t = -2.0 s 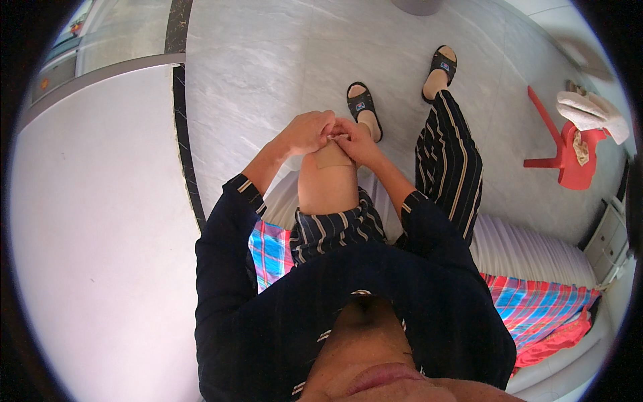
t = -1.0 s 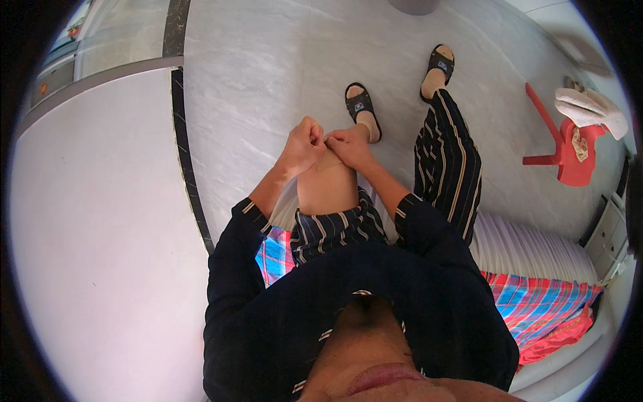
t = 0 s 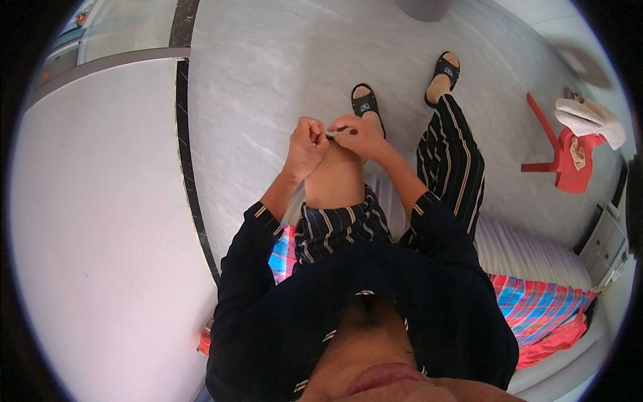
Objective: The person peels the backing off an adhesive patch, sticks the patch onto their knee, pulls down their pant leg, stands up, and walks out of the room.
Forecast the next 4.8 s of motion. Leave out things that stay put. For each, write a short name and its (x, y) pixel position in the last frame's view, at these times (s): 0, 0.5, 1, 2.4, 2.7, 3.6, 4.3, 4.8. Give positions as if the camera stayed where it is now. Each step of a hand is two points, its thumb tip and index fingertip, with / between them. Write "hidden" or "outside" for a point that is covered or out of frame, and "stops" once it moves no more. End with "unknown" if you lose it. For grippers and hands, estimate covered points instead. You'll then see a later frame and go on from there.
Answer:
left hand: (322, 130)/(313, 127) (323, 138)/(318, 135) (323, 132)/(317, 130) (329, 127)/(328, 125) stops

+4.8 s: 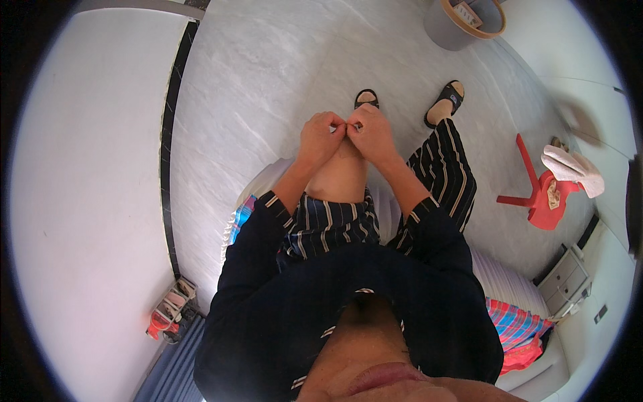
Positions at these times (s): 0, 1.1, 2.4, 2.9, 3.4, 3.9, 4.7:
right hand: (351, 121)/(353, 120) (362, 121)/(366, 124) (349, 122)/(353, 120) (350, 123)/(353, 121) (350, 125)/(353, 123) (351, 125)/(355, 125) (350, 125)/(354, 129)

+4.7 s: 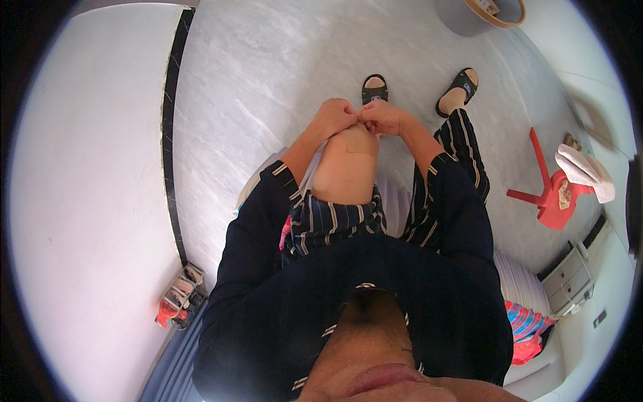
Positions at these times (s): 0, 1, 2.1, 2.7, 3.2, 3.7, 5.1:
left hand: (355, 115)/(348, 114) (353, 118)/(347, 123) (345, 120)/(348, 113) (335, 120)/(337, 120) (325, 121)/(328, 106) (344, 109)/(349, 107) (339, 123)/(346, 108)
right hand: (357, 114)/(361, 119) (354, 118)/(360, 123) (381, 103)/(372, 107) (369, 109)/(361, 115) (371, 109)/(361, 113) (377, 113)/(365, 112) (384, 105)/(366, 102)

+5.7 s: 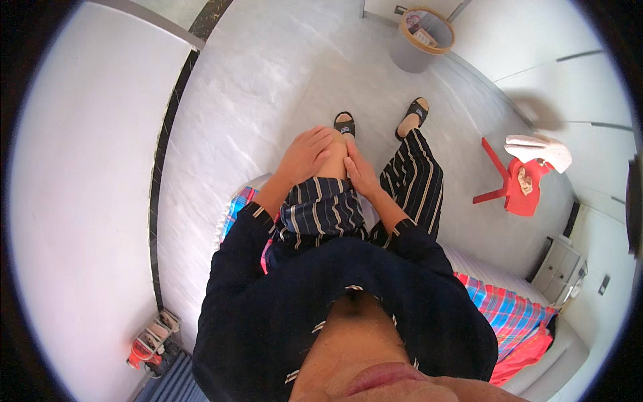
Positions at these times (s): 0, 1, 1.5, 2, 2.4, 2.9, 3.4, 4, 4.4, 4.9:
left hand: (329, 147)/(332, 134) (323, 141)/(322, 135) (319, 137)/(321, 129) (307, 125)/(310, 123) (306, 127)/(310, 125) (309, 128)/(314, 124) (328, 131)/(327, 130) (320, 127)/(320, 124) (304, 114)/(306, 120) (308, 124)/(316, 131)
right hand: (349, 153)/(350, 137) (349, 170)/(346, 169) (333, 142)/(332, 137) (331, 138)/(330, 133) (330, 141)/(331, 138) (339, 148)/(334, 140) (338, 145)/(332, 137) (341, 142)/(336, 133) (338, 125)/(337, 119) (333, 118)/(326, 123)

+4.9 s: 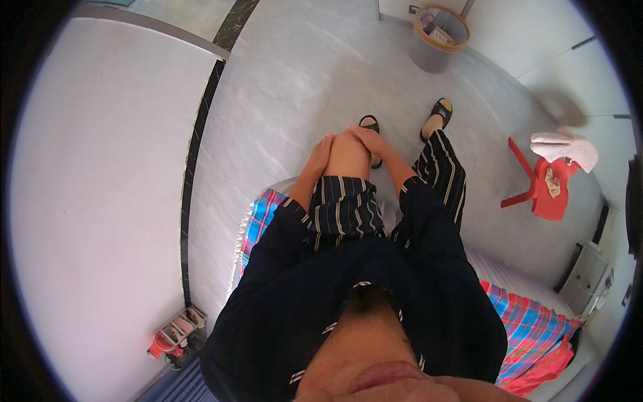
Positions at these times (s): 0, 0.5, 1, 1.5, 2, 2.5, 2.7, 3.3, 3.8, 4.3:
left hand: (326, 129)/(336, 136) (330, 137)/(334, 142) (351, 177)/(336, 159) (360, 174)/(343, 152) (351, 162)/(340, 146) (330, 181)/(328, 175) (331, 181)/(329, 171) (337, 183)/(335, 172) (333, 157)/(333, 153) (326, 91)/(323, 90)
right hand: (351, 122)/(346, 128) (339, 129)/(343, 132) (339, 135)/(340, 130) (366, 123)/(364, 117) (392, 167)/(387, 169) (453, 174)/(449, 169) (456, 166)/(456, 159) (451, 180)/(454, 170) (439, 150)/(437, 153) (501, 102)/(500, 105)

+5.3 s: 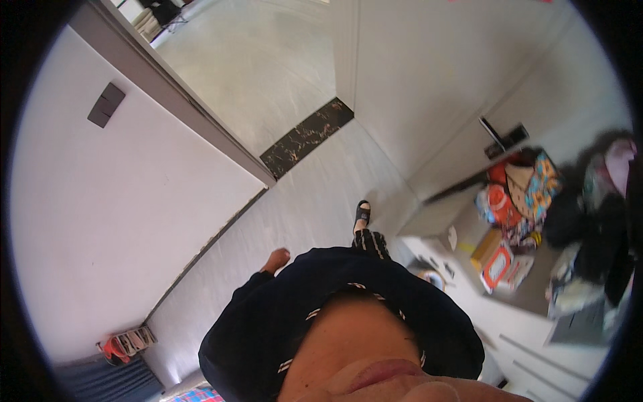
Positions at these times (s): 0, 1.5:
left hand: (288, 250)/(287, 251) (254, 126)/(255, 129)
right hand: (419, 273)/(422, 276) (336, 66)/(338, 67)

